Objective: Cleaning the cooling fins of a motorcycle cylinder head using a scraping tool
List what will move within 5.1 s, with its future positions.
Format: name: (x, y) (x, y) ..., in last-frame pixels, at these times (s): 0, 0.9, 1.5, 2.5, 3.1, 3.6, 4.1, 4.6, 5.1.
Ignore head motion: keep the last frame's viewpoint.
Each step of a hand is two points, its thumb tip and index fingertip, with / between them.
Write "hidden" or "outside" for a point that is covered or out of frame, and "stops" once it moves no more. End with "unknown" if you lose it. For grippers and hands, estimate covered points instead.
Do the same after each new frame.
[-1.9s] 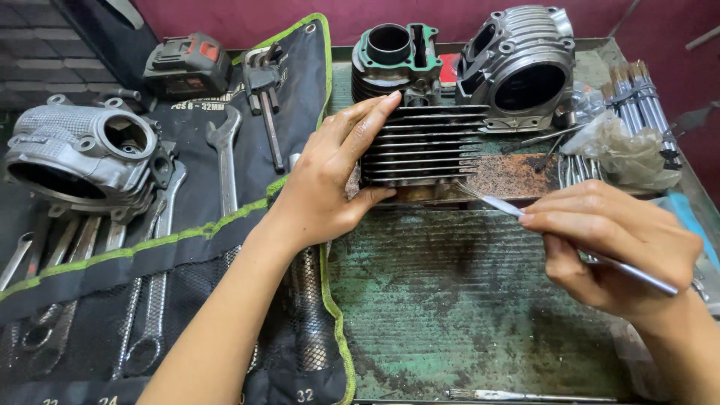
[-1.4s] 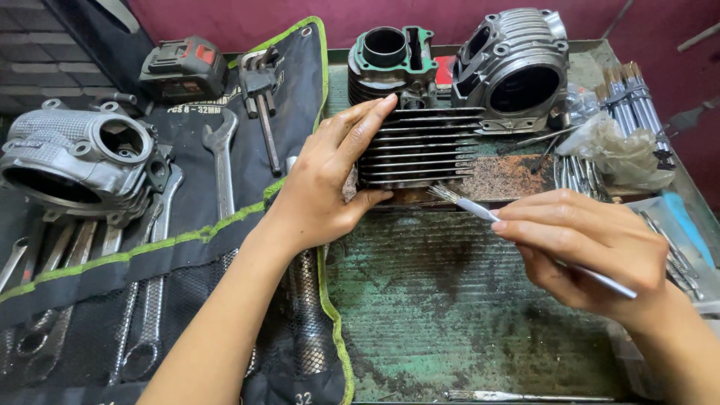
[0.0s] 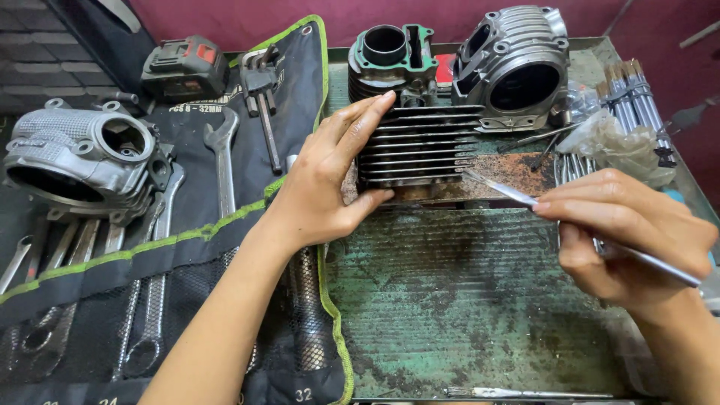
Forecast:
black finned engine cylinder: (415, 146) (420, 123) (427, 129) (394, 168) (390, 174) stops
thin silver-handled brush tool: (581, 225) (628, 196) (639, 191) (585, 182) (532, 222) (479, 251) (477, 255) (480, 261) (486, 262)
left hand: (389, 193)/(386, 100) (442, 174)/(431, 72) (445, 176)/(429, 87) (405, 223)/(370, 139) (386, 227)/(369, 142) (370, 227)/(371, 145) (367, 229)/(372, 143) stops
right hand: (568, 209)/(544, 208) (616, 180)/(594, 173) (632, 174)/(606, 167) (579, 175)/(557, 164) (524, 222)/(509, 212) (463, 258)/(451, 238) (460, 266)/(449, 247) (468, 267)/(449, 249) (474, 259)/(453, 242)

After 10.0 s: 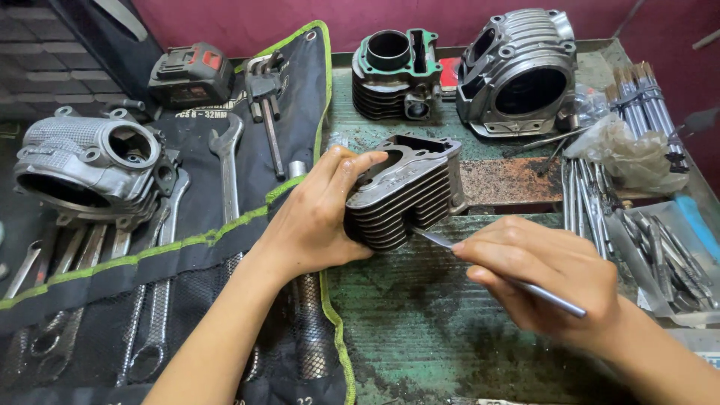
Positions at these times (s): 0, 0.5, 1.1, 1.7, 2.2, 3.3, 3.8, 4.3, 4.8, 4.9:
thin silver-handled brush tool: (497, 270) (495, 269) (507, 270) (497, 268) (512, 258) (509, 266) (507, 270) (513, 261) (513, 257) (510, 271)
right hand: (473, 274)/(459, 257) (473, 270)/(458, 257) (490, 276)/(471, 258) (471, 272)/(458, 256) (488, 262)/(471, 242) (485, 265)/(469, 249) (482, 273)/(464, 255) (490, 258)/(475, 247) (489, 260)/(472, 246) (488, 270)/(471, 254)

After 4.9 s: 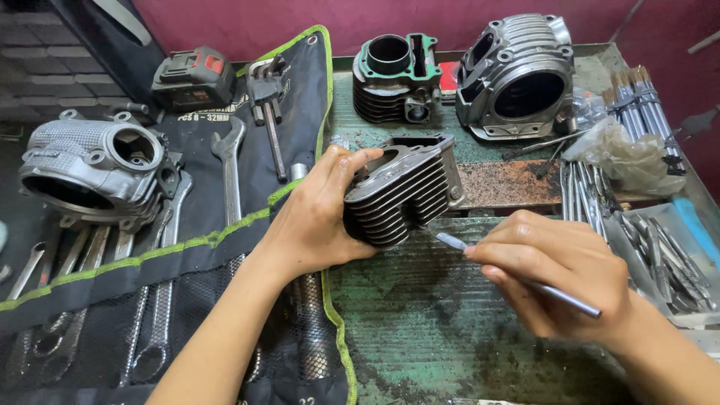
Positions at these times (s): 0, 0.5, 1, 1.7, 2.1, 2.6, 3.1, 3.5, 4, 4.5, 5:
thin silver-handled brush tool: (510, 271) (507, 266) (514, 261) (521, 262) (499, 273) (520, 267) (519, 277) (501, 280) (507, 274) (514, 257) (519, 249)
right hand: (487, 270)/(471, 255) (489, 272)/(468, 255) (491, 260)/(475, 248) (496, 265)/(478, 252) (476, 281)/(459, 261) (492, 264)/(486, 254) (500, 282)/(481, 268) (475, 281)/(469, 269) (484, 272)/(475, 261) (498, 253)/(485, 251) (502, 245)/(486, 238)

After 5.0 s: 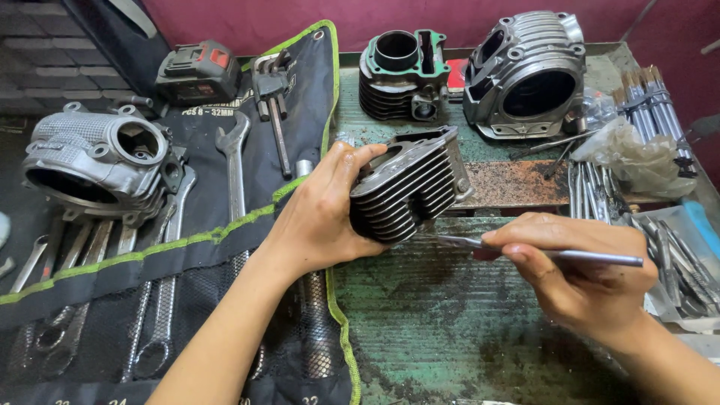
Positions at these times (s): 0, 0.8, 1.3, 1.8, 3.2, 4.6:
thin silver-handled brush tool: (529, 250) (524, 237) (533, 232) (551, 232) (511, 266) (513, 258)
right hand: (512, 245)/(495, 238) (513, 223)/(494, 230) (520, 218)/(500, 223) (550, 226)/(520, 220) (488, 263)/(473, 247) (488, 254)/(479, 242)

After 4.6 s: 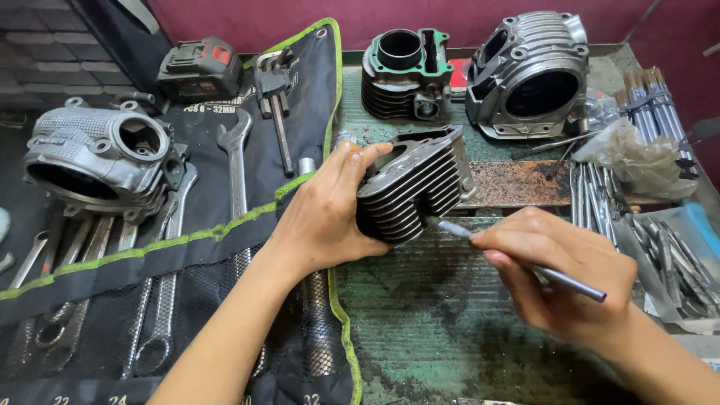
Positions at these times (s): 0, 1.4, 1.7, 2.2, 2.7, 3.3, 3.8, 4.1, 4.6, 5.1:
black finned engine cylinder: (412, 183) (415, 187) (417, 189) (418, 189) (417, 187) (417, 186) (418, 185) (416, 183) (434, 179) (431, 176)
thin silver-handled brush tool: (516, 258) (509, 282) (512, 279) (512, 284) (509, 285) (520, 267) (523, 266) (516, 277) (509, 286) (504, 298)
left hand: (381, 236)/(385, 149) (380, 236)/(391, 154) (382, 243)/(394, 153) (382, 242)/(394, 155) (381, 239)/(392, 155) (384, 238)/(391, 155) (384, 237)/(392, 154) (385, 234)/(391, 151) (418, 244)/(412, 141) (423, 235)/(408, 142)
right hand: (491, 253)/(482, 241) (484, 284)/(466, 266) (487, 279)/(467, 265) (484, 279)/(466, 268) (486, 284)/(466, 269) (489, 268)/(475, 255) (497, 261)/(484, 247) (490, 268)/(472, 257) (483, 276)/(468, 261) (475, 289)/(464, 269)

